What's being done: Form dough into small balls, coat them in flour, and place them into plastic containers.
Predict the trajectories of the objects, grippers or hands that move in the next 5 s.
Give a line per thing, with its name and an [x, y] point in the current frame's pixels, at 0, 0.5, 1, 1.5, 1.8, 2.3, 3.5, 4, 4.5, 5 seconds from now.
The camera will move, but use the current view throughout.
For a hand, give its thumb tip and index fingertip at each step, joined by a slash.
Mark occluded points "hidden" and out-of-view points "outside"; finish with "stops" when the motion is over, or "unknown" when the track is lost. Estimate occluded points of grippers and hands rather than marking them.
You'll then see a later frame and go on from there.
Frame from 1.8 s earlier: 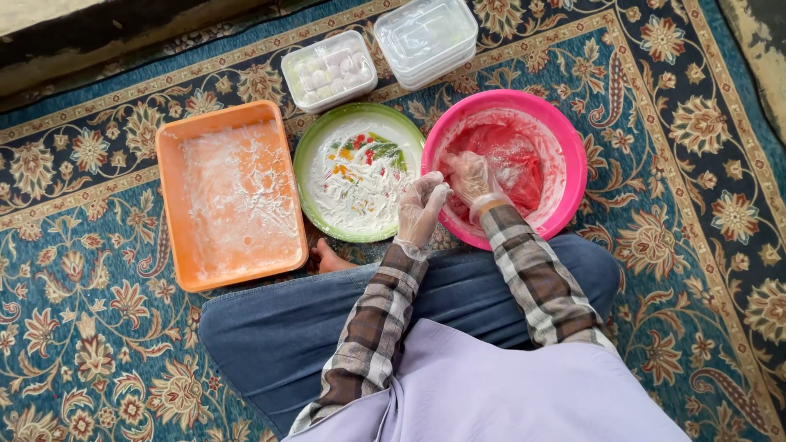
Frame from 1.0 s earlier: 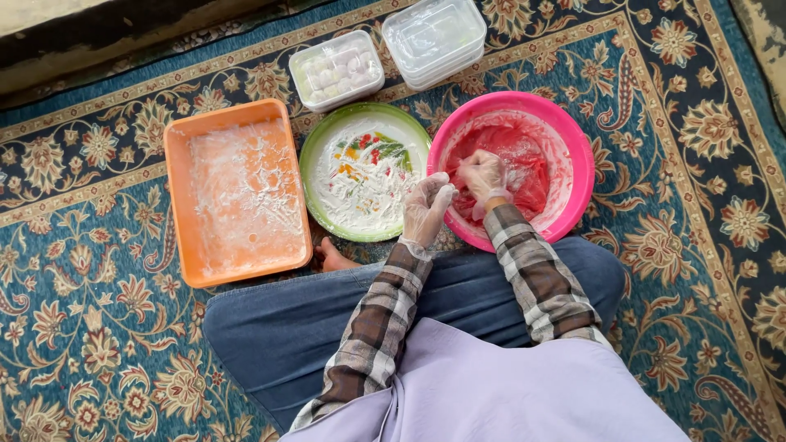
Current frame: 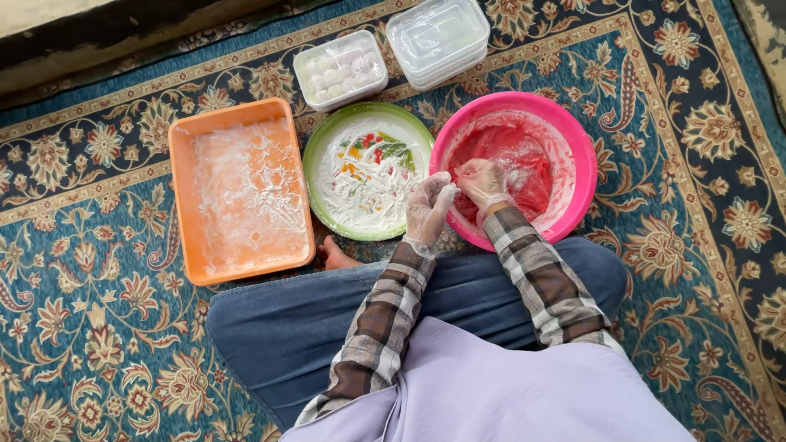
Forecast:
small piece of red dough: [457, 178] [463, 180] [462, 183] [466, 179] [463, 180] [467, 183] [448, 213] [405, 264] [393, 281] [379, 282]
left hand: [451, 187]/[447, 176] [449, 187]/[443, 175] [448, 188]/[443, 177] [449, 186]/[444, 175] [449, 187]/[444, 177] [449, 187]/[444, 177] [450, 221]/[448, 208] [403, 269]/[406, 269] [370, 285]/[372, 287] [399, 308]/[387, 256]
right hand: [457, 182]/[459, 176] [467, 184]/[474, 175] [468, 191]/[475, 178] [482, 188]/[481, 169] [466, 192]/[466, 172] [469, 189]/[475, 180] [465, 230]/[482, 206] [402, 275]/[401, 250] [417, 265]/[419, 250] [394, 275]/[392, 259]

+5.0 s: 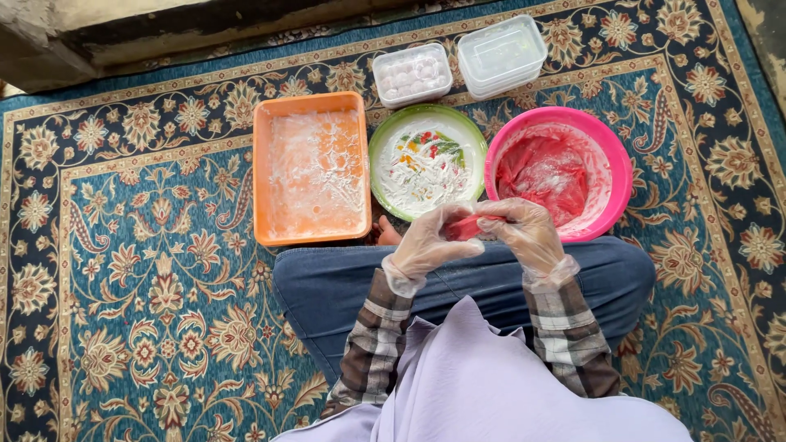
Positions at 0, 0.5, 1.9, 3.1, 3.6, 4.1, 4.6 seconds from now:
small piece of red dough: [465, 227] [483, 223] [446, 213] [449, 225] [453, 223] [460, 212] [461, 200]
left hand: [484, 247]/[472, 209] [483, 228]/[474, 233] [457, 230]/[463, 221] [457, 229]/[457, 208] [463, 229]/[461, 217] [440, 216]/[441, 210] [457, 198]/[458, 186]
right hand: [479, 223]/[479, 210] [489, 221]/[489, 210] [499, 199]/[501, 173] [451, 232]/[452, 210] [456, 228]/[457, 213] [485, 204]/[489, 193] [460, 200]/[462, 185]

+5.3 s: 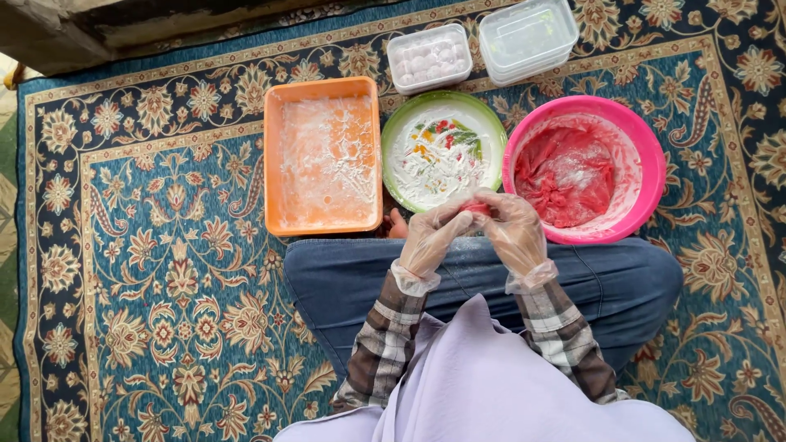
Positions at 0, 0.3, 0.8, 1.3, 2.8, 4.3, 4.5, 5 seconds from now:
small piece of red dough: [476, 210] [469, 212] [476, 213] [474, 214] [456, 206] [473, 201] [474, 198] [450, 184]
left hand: [481, 214]/[478, 194] [473, 211]/[468, 198] [461, 211]/[457, 203] [456, 214]/[449, 206] [458, 205]/[457, 192] [449, 200]/[445, 194] [444, 197]/[441, 193] [462, 188]/[459, 174]
right hand: [471, 216]/[477, 192] [462, 218]/[464, 201] [486, 210]/[486, 197] [489, 217]/[494, 197] [457, 225]/[460, 187] [495, 197]/[505, 180] [504, 190]/[514, 175] [471, 202]/[469, 173]

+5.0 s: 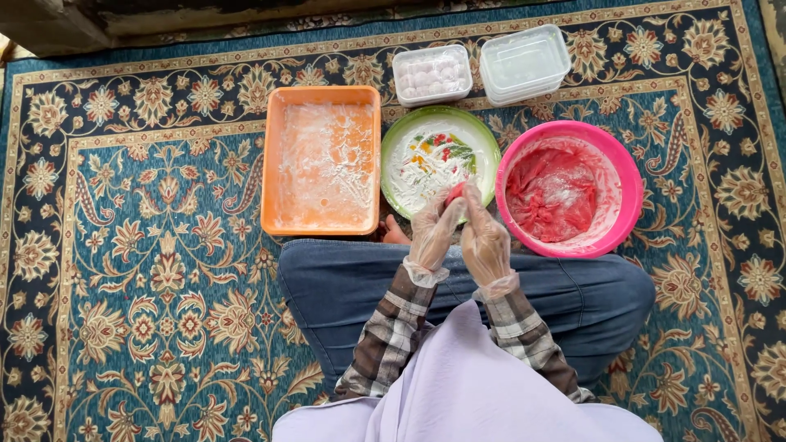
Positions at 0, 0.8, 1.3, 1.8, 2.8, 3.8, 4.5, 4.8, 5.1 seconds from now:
small piece of red dough: [456, 193] [456, 209] [463, 214] [474, 211] [457, 209] [467, 209] [464, 194] [451, 190] [457, 203]
left hand: [467, 198]/[465, 184] [462, 210]/[460, 197] [471, 215]/[462, 208] [458, 215]/[451, 207] [466, 211]/[463, 196] [451, 208]/[445, 203] [464, 196]/[464, 185] [455, 198]/[452, 185] [458, 202]/[457, 194]
right hand: [475, 211]/[474, 184] [448, 228]/[456, 196] [474, 216]/[479, 200] [500, 210]/[507, 193] [449, 228]/[460, 192] [484, 207]/[493, 196] [486, 205]/[478, 187] [467, 223]/[467, 181] [451, 223]/[464, 182]

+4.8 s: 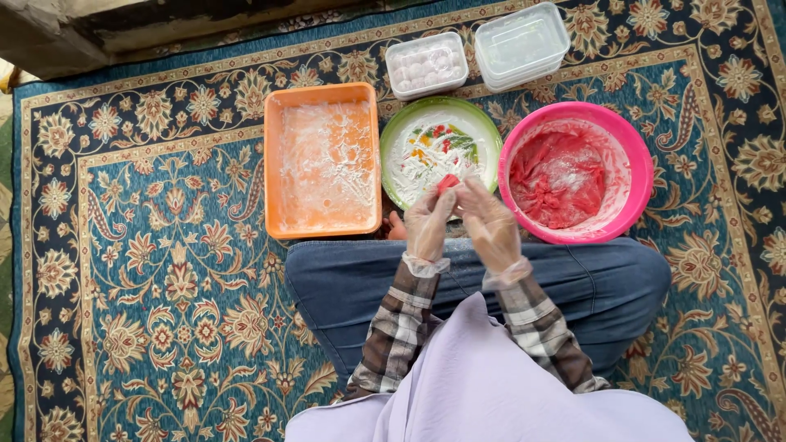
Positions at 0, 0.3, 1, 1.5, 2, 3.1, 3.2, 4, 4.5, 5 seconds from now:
small piece of red dough: [448, 184] [455, 197] [463, 210] [471, 203] [474, 192] [467, 210] [470, 209] [473, 188] [453, 196] [466, 209]
left hand: [453, 192]/[449, 178] [456, 196]/[455, 187] [464, 208]/[457, 206] [454, 203]/[448, 200] [456, 198]/[451, 192] [457, 204]/[454, 202] [457, 206]/[452, 203] [453, 191]/[451, 187] [454, 196]/[453, 185] [458, 208]/[454, 202]
right hand: [465, 217]/[462, 174] [449, 218]/[460, 175] [468, 213]/[474, 197] [496, 201]/[502, 188] [495, 192]/[504, 179] [476, 213]/[480, 196] [480, 211]/[486, 195] [487, 196]/[489, 174] [466, 214]/[479, 171] [455, 218]/[459, 198]

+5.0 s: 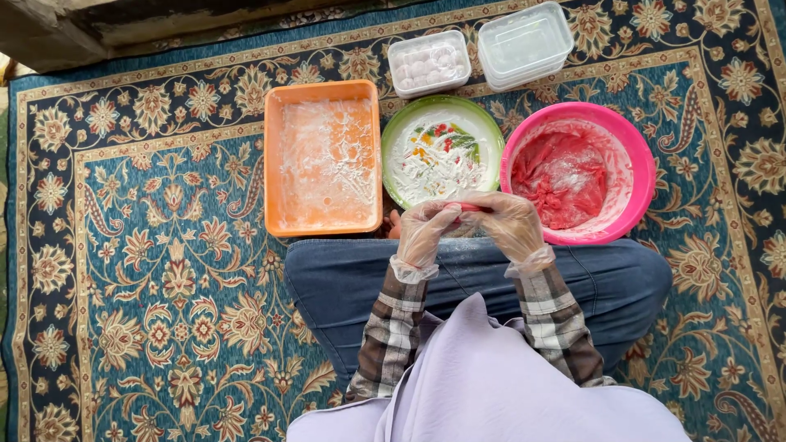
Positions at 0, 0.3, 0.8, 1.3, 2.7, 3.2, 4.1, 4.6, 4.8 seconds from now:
small piece of red dough: [467, 209] [473, 207] [476, 203] [461, 191] [477, 208] [477, 193] [467, 215] [476, 214] [478, 212]
left hand: [459, 208]/[455, 202] [459, 204]/[455, 202] [448, 201]/[444, 200] [448, 193]/[450, 190] [463, 211]/[459, 206] [463, 201]/[459, 195] [465, 213]/[462, 208] [460, 212]/[458, 209] [457, 210]/[454, 209]
right hand: [456, 218]/[461, 198] [481, 209]/[489, 192] [499, 202]/[507, 186] [473, 210]/[473, 179] [492, 209]/[496, 194] [488, 199]/[494, 180] [461, 229]/[464, 206] [492, 217]/[498, 202] [500, 214]/[507, 199]

